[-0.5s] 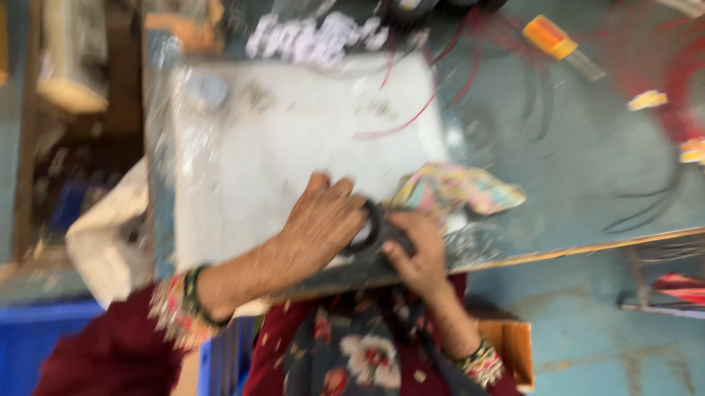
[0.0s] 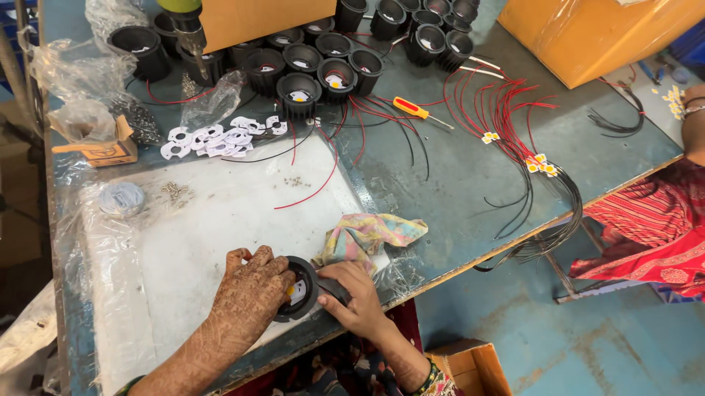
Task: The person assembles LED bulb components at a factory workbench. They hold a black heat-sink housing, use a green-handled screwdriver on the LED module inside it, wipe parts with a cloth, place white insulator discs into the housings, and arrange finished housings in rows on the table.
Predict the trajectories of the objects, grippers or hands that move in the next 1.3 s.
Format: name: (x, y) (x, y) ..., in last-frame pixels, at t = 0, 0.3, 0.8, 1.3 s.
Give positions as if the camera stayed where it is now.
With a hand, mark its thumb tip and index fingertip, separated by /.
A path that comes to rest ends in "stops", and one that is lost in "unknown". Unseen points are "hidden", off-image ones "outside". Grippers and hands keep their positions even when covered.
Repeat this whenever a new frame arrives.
black heat-sink housing with LED module: (293, 288) (292, 287) (289, 289) (272, 289)
left hand: (284, 303)/(291, 280) (286, 301)/(291, 277) (281, 303)/(289, 279) (267, 302)/(274, 281)
right hand: (319, 299)/(323, 274) (318, 297)/(323, 273) (314, 300)/(319, 275) (327, 280)/(333, 255)

